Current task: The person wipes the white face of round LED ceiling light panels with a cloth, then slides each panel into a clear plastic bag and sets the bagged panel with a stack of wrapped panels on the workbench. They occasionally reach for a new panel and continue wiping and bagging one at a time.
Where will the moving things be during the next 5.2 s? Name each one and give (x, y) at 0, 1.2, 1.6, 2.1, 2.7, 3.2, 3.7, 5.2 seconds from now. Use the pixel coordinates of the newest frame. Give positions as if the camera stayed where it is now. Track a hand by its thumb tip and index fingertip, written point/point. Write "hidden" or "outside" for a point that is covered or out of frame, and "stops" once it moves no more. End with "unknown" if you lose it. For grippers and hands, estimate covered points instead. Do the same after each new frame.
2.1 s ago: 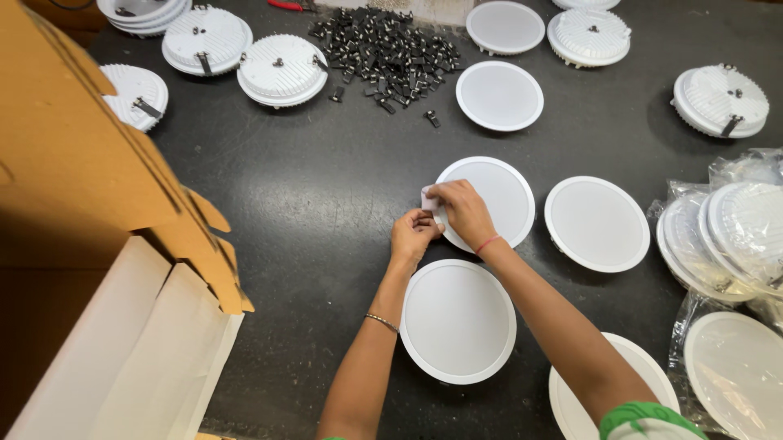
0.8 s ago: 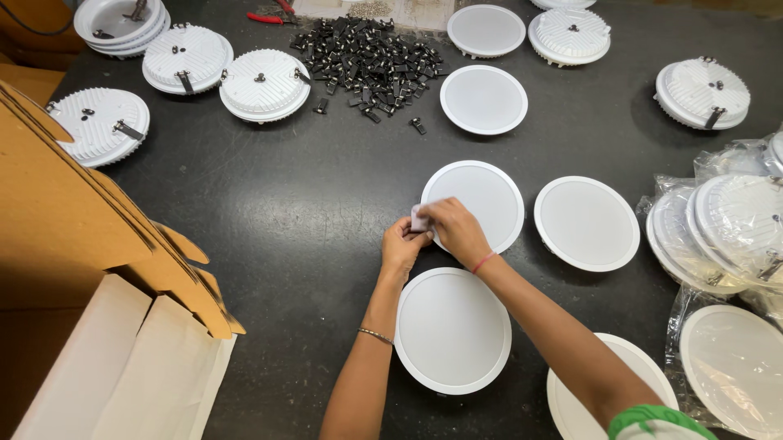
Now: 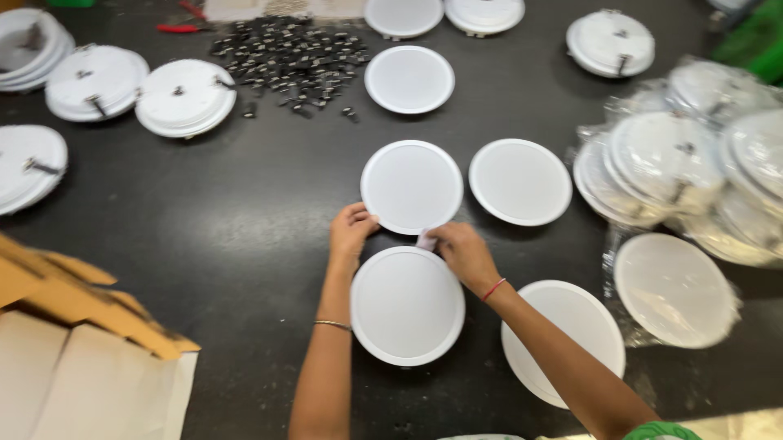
small pale pink cloth: (427, 241) (517, 141) (486, 217) (509, 161) (515, 257) outside (776, 298) (776, 298)
left hand: (375, 217)/(367, 204) (472, 213)/(460, 197) (468, 210)/(467, 197) (478, 215)/(465, 197) (473, 208)/(465, 194) (514, 247)/(493, 223) (631, 375)/(618, 343) outside/(770, 415)
right hand: (445, 243)/(434, 232) (514, 149)/(504, 143) (503, 222)/(489, 206) (514, 173)/(504, 165) (531, 268)/(520, 251) outside (750, 415)/(723, 414) outside

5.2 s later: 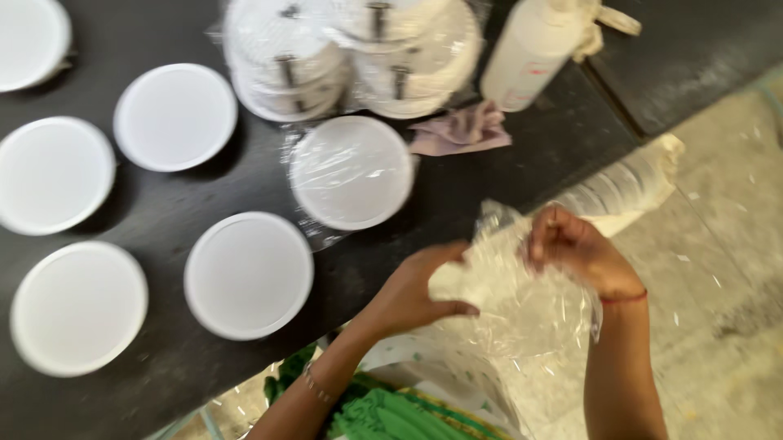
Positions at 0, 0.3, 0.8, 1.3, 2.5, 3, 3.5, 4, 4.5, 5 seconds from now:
clear plastic bag: (520, 287) (275, 239) (39, 389) outside outside (26, 417) (40, 436) (72, 369) (136, 322) (55, 348)
round white LED panel: (80, 308) (80, 308) (80, 308) (80, 308) (77, 304) (153, 274) (185, 352) (151, 337) (148, 305) (13, 370)
left hand: (463, 297)/(451, 249) (250, 265)/(256, 254) (115, 422)/outside (59, 416)/(53, 411) (39, 394)/(2, 358) (75, 349)/(38, 309) (126, 347)/(98, 307) (174, 334)/(150, 282) (167, 400)/(95, 355) (32, 379)/(41, 364)
right hand: (540, 245)/(537, 235) (385, 227)/(354, 205) (119, 325)/(124, 323) (106, 397)/(94, 393) (121, 348)/(85, 319) (178, 214)/(176, 222) (210, 286)/(203, 297) (207, 291)/(198, 295) (207, 272)/(206, 267) (155, 269)/(153, 273)

